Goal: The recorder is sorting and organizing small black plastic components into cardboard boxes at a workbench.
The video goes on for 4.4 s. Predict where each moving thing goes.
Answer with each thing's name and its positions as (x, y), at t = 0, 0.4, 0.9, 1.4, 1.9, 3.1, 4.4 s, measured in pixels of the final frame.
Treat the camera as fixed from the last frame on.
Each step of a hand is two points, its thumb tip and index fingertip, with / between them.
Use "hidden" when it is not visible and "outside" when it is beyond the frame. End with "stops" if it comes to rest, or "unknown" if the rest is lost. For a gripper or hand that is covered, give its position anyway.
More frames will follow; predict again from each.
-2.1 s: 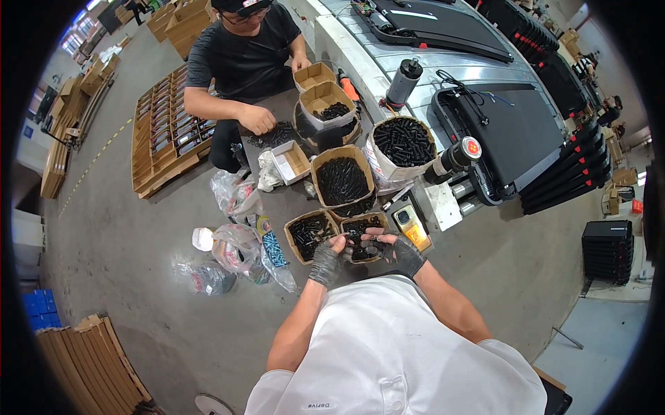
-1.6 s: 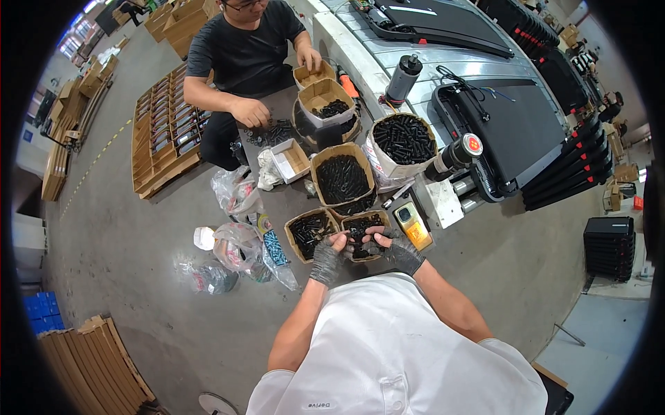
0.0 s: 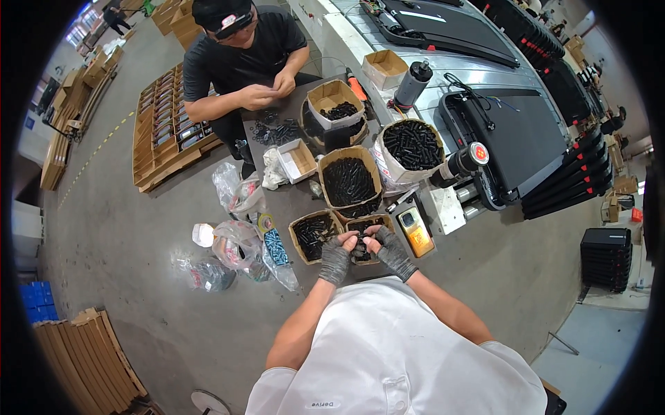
handful of black bolts: (356, 244) (353, 242) (333, 204) hidden hidden hidden hidden
left hand: (354, 238)/(357, 233) (361, 253)/(361, 238) (343, 204)/(340, 198) (356, 162)/(350, 158) (321, 175)/(318, 170) (339, 249)/(337, 243) (362, 245)/(361, 239)
right hand: (367, 238)/(368, 233) (364, 249)/(360, 242) (374, 233)/(367, 236) (375, 235)/(370, 238) (379, 241)/(373, 238) (354, 244)/(352, 243) (370, 243)/(368, 245)

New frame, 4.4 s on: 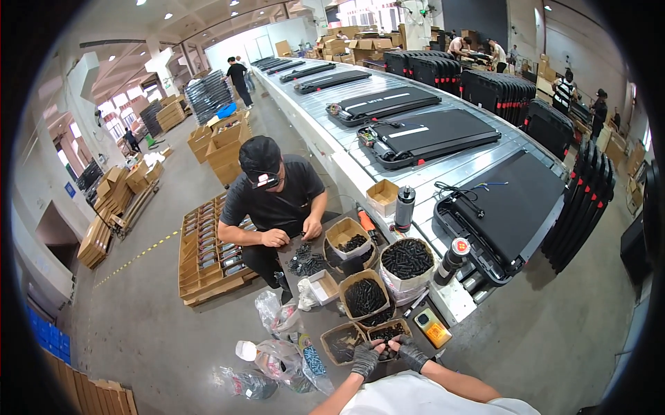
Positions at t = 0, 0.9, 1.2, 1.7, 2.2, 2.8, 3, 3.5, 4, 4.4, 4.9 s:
right hand: (390, 342)/(389, 344) (405, 339)/(393, 336) (399, 339)/(393, 336) (394, 342)/(390, 339) (396, 341)/(395, 338) (407, 330)/(393, 334) (407, 338)/(395, 334) (402, 340)/(394, 336) (400, 339)/(396, 338) (396, 337)/(392, 336) (392, 336)/(390, 335)

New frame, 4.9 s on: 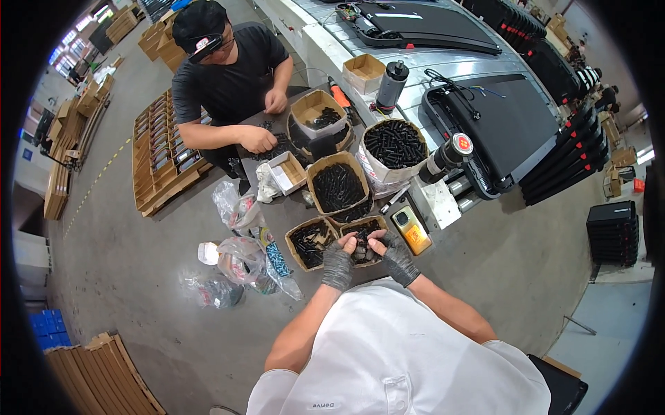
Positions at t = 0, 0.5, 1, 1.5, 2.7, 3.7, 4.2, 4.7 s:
handful of black bolts: (359, 243) (359, 243) (353, 248) (358, 243) (347, 228) hidden hidden hidden
handful of small black washers: (370, 248) (371, 249) (377, 251) hidden hidden (362, 238) (379, 243) (387, 252)
left hand: (353, 238)/(357, 233) (353, 237)/(358, 234) (349, 241)/(355, 239) (360, 247)/(360, 237) (354, 232)/(353, 223) (340, 170)/(336, 167) (297, 232)/(294, 228) (315, 245)/(313, 241)
right hand: (371, 241)/(369, 239) (373, 239)/(369, 238) (380, 239)/(370, 239) (370, 244)/(370, 239) (360, 225)/(347, 232) (366, 227)/(354, 232) (382, 234)/(372, 234) (390, 244)/(380, 243)

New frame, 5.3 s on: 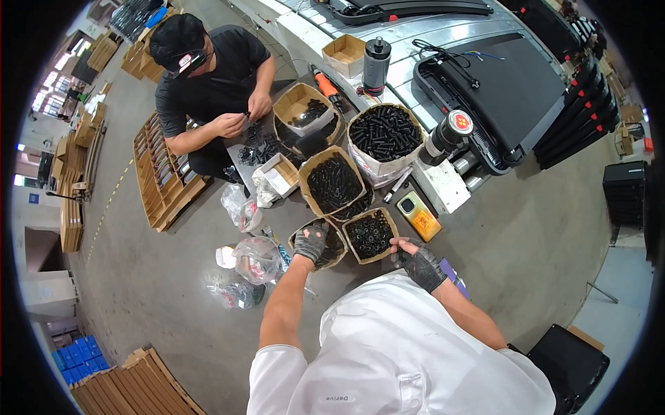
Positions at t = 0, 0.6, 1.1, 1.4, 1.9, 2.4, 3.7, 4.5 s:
handful of black bolts: hidden (320, 240) (351, 256) (348, 258) (347, 255) (359, 255) (364, 252) (370, 255)
handful of small black washers: (400, 252) (399, 251) (366, 255) (369, 253) (381, 248) (378, 250) (376, 254) hidden
left hand: (320, 235)/(324, 226) (321, 239)/(317, 232) (351, 256)/(353, 250) (344, 250)/(348, 246) (348, 250)/(347, 247) (357, 253)/(358, 249) (360, 247)/(368, 247) (374, 256)/(377, 257)
right hand: (403, 242)/(394, 241) (402, 243)/(393, 241) (361, 247)/(357, 247) (368, 243)/(364, 242) (389, 235)/(373, 232) (381, 242)/(371, 239) (377, 245)/(374, 245) (373, 243)/(374, 243)

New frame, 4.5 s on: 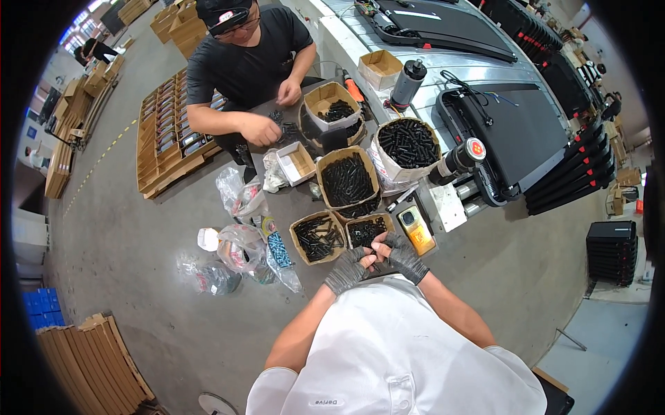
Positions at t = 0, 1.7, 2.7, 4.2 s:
handful of black bolts: (370, 256) (338, 269) (351, 258) (358, 254)
handful of small black washers: hidden (368, 238) (374, 245) (372, 251)
left hand: (374, 257)/(375, 260) (335, 260)/(337, 257) (350, 251)/(352, 250) (356, 249)/(358, 248)
right hand: (375, 244)/(375, 245) (365, 242)/(362, 236) (374, 239)/(368, 235) (369, 244)/(366, 245)

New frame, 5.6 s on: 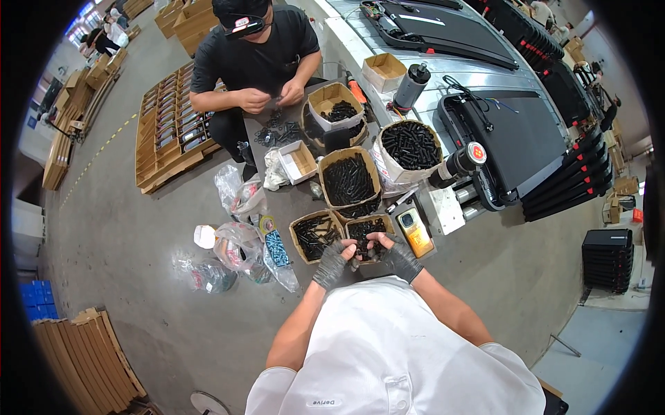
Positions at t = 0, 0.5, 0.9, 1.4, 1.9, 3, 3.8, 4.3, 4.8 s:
handful of black bolts: (355, 252) (353, 252) (355, 250) (354, 249) (355, 244) (362, 239) (352, 242) (352, 241) (351, 208)
left hand: (354, 246)/(358, 244) (352, 246)/(355, 243) (354, 244)/(356, 242) (352, 242)/(355, 240) (353, 239)/(354, 236) (359, 239)/(359, 234) (361, 248)/(370, 235) (361, 244)/(360, 233) (354, 210)/(349, 203)
right hand: (379, 239)/(368, 238) (385, 247)/(371, 237) (382, 240)/(375, 243) (377, 237)/(371, 242) (372, 244)/(365, 240) (371, 238)/(369, 233) (366, 242)/(360, 236) (363, 242)/(357, 235) (373, 214)/(374, 204)

